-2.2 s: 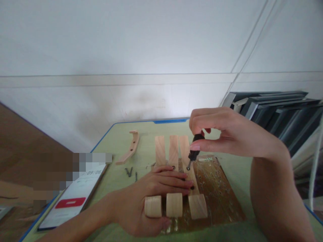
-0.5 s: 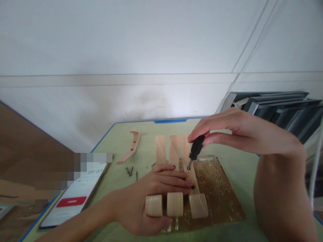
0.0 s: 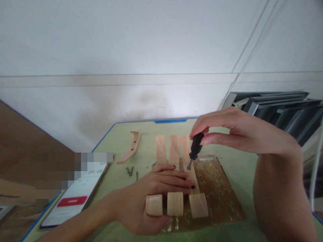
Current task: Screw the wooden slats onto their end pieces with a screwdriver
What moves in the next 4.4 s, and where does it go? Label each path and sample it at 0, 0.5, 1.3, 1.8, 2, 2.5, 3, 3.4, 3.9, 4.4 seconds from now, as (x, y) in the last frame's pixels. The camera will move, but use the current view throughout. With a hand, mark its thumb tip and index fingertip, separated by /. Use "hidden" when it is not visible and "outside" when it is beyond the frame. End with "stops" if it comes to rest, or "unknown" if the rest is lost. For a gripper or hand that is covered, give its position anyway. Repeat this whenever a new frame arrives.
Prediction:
right hand: (202, 144)/(193, 143) (198, 148)/(204, 143) (194, 141)/(203, 140) (204, 144)/(190, 142) (206, 143)/(190, 139) (204, 145)/(193, 143) (198, 139)/(189, 138) (200, 145)/(195, 143) (197, 149)/(202, 143) (193, 140)/(203, 138)

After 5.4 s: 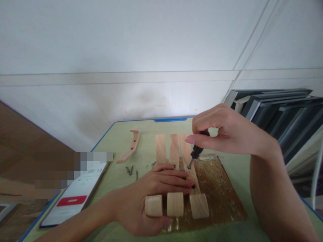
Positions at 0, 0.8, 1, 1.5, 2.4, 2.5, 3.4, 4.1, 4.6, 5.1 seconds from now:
right hand: (187, 145)/(208, 144) (205, 143)/(187, 143) (205, 144)/(191, 144) (206, 157)/(197, 152) (200, 160)/(205, 151) (197, 156)/(207, 148) (190, 144)/(189, 144) (200, 145)/(184, 145) (200, 153)/(192, 148) (198, 158)/(203, 150)

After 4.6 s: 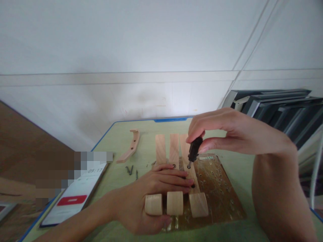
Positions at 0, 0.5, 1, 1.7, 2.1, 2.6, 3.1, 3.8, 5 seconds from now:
right hand: (200, 152)/(192, 147) (198, 158)/(203, 150) (193, 145)/(213, 143) (185, 133)/(215, 133) (185, 136)/(200, 139) (203, 139)/(186, 136) (204, 142)/(189, 140) (201, 148)/(196, 144) (186, 137)/(221, 131)

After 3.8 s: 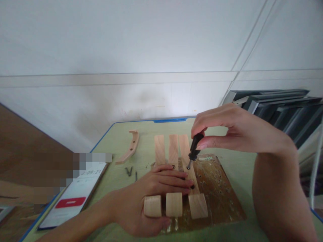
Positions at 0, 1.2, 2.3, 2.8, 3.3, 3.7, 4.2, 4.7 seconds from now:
right hand: (199, 149)/(195, 145) (185, 138)/(220, 132) (201, 144)/(188, 143) (203, 145)/(186, 143) (200, 146)/(188, 144) (200, 148)/(193, 146) (196, 154)/(198, 147) (193, 143)/(211, 143)

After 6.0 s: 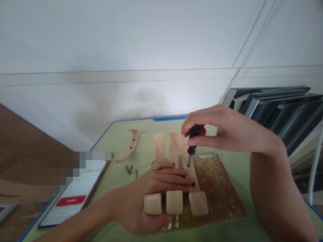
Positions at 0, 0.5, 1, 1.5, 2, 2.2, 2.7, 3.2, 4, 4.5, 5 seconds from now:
right hand: (191, 142)/(186, 138) (207, 138)/(182, 139) (209, 142)/(180, 141) (206, 140)/(184, 141) (204, 144)/(187, 142) (203, 147)/(188, 142) (199, 151)/(192, 145) (195, 142)/(198, 142) (191, 142)/(205, 142) (189, 149)/(209, 143) (189, 151)/(212, 147)

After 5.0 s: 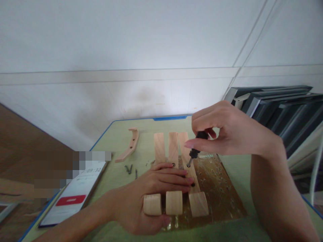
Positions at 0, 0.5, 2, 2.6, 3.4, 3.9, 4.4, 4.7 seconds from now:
right hand: (189, 151)/(212, 147) (191, 146)/(191, 142) (200, 136)/(186, 136) (198, 145)/(195, 142) (195, 136)/(204, 134) (185, 139)/(209, 134) (184, 134)/(197, 135) (188, 146)/(185, 138)

